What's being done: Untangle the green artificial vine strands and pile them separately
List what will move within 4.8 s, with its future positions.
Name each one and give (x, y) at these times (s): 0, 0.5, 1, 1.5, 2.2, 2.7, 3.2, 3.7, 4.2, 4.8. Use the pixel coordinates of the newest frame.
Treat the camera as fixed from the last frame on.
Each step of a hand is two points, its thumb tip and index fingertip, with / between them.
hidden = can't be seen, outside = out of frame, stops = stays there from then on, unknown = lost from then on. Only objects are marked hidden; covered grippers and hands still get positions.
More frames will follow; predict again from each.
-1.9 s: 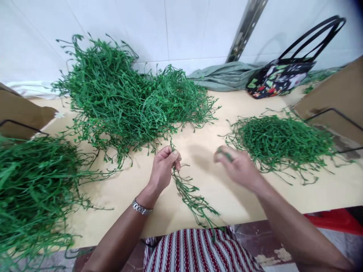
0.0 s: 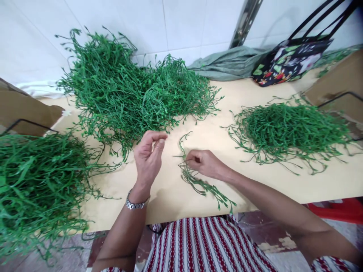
green artificial vine sprig: (199, 180) (197, 177) (196, 187) (186, 185) (190, 188) (194, 188) (192, 184) (184, 180) (189, 178) (185, 168)
left hand: (166, 141)/(171, 139) (183, 161)/(181, 161) (185, 163)/(186, 168) (186, 166)/(195, 162) (191, 171)/(199, 168) (186, 176)/(187, 185) (185, 176)/(187, 185) (183, 164)/(188, 154) (188, 166)/(191, 154) (185, 168)/(182, 160)
right hand: (190, 163)/(188, 166) (195, 156)/(192, 155) (193, 160)/(183, 158) (190, 168)/(186, 162) (199, 166)/(197, 167) (203, 173)/(202, 180) (219, 178)/(225, 186) (202, 166)/(197, 166) (197, 162)/(191, 156) (197, 163)/(197, 167)

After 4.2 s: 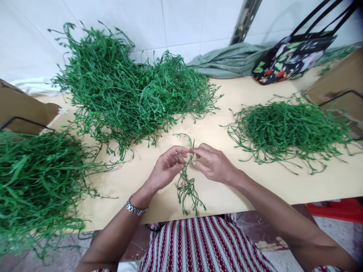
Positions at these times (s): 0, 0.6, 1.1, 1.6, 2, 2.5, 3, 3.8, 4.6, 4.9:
green artificial vine sprig: (187, 178) (183, 167) (182, 166) (185, 170) (193, 178) (195, 187) (199, 180) (197, 202) (195, 214) (194, 187)
left hand: (186, 166)/(189, 153) (183, 168)/(180, 160) (179, 165)/(181, 164) (181, 169)/(185, 171) (187, 174)/(190, 174) (188, 174)/(190, 174) (189, 173)/(193, 173) (197, 199)/(189, 211) (204, 208)/(189, 218) (195, 186)/(188, 195)
right hand: (196, 162)/(190, 155) (196, 162)/(195, 166) (195, 167)/(194, 171) (206, 160)/(200, 156) (193, 178)/(185, 167) (191, 175)/(189, 169) (195, 170)/(193, 170) (199, 196)/(212, 202) (207, 184)/(209, 190) (212, 151)/(209, 158)

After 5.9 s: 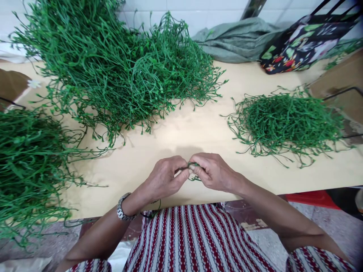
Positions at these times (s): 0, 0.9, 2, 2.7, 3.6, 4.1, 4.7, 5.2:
green artificial vine sprig: (191, 174) (194, 199) (184, 166) (174, 145) (179, 148) (177, 152) (181, 163) (183, 166)
left hand: (190, 171)/(186, 178) (196, 190)/(176, 195) (180, 155)/(173, 168) (176, 138)/(180, 131) (179, 163)/(186, 153) (182, 155)/(175, 155) (185, 165)/(179, 163) (184, 163)/(178, 165)
right hand: (192, 167)/(193, 171) (197, 193)/(205, 198) (303, 88)/(293, 95) (203, 156)/(193, 153) (199, 150)/(198, 157) (181, 173)/(181, 171) (187, 164)/(184, 163) (186, 166)/(187, 165)

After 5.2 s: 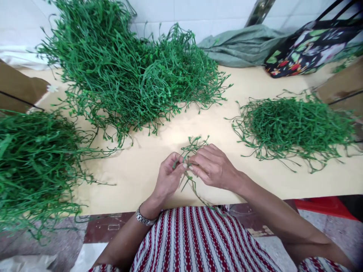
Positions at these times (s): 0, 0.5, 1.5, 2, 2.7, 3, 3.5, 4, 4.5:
green artificial vine sprig: (188, 166) (186, 170) (185, 179) (174, 158) (179, 161) (182, 163) (168, 154) (178, 158) (180, 163)
left hand: (190, 164)/(184, 166) (194, 170)/(184, 170) (192, 179)/(183, 179) (181, 161)/(174, 161) (183, 159)/(178, 164) (185, 166)/(181, 170) (171, 166)/(169, 170) (177, 163)/(177, 168) (174, 167)/(182, 171)
right hand: (192, 166)/(192, 165) (194, 165)/(195, 170) (197, 173)/(206, 184) (219, 154)/(209, 152) (183, 166)/(186, 174) (187, 167)/(190, 173) (200, 157)/(203, 167) (203, 151)/(198, 144) (185, 164)/(183, 158)

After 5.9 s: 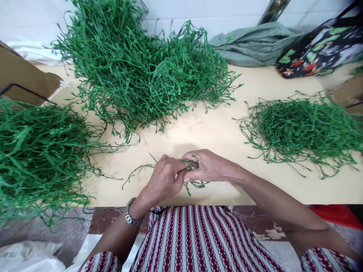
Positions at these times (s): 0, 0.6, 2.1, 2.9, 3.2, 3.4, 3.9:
green artificial vine sprig: (187, 169) (191, 180) (194, 173) (196, 182) (192, 199) (188, 183) (178, 174)
left hand: (183, 171)/(182, 179) (188, 175)/(180, 184) (193, 167)/(189, 174) (191, 180)/(184, 184) (190, 190)/(180, 192) (188, 176)/(177, 183) (188, 161)/(184, 170)
right hand: (183, 180)/(183, 169) (191, 174)/(192, 177) (290, 120)/(282, 106) (197, 179)/(203, 185) (204, 178)/(209, 184) (223, 148)/(217, 154) (191, 178)/(188, 176)

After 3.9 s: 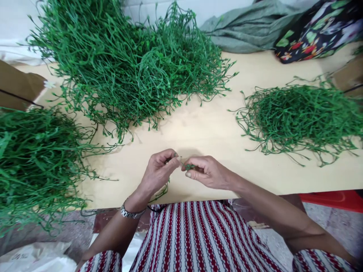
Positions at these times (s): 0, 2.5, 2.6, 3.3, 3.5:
tangled clump of green vines: hidden (164, 56) (155, 65) (177, 111) (181, 113)
right hand: (186, 175)/(183, 174) (163, 42)/(161, 46) (146, 51)/(144, 48) (189, 121)/(186, 124) (197, 124)/(189, 125)

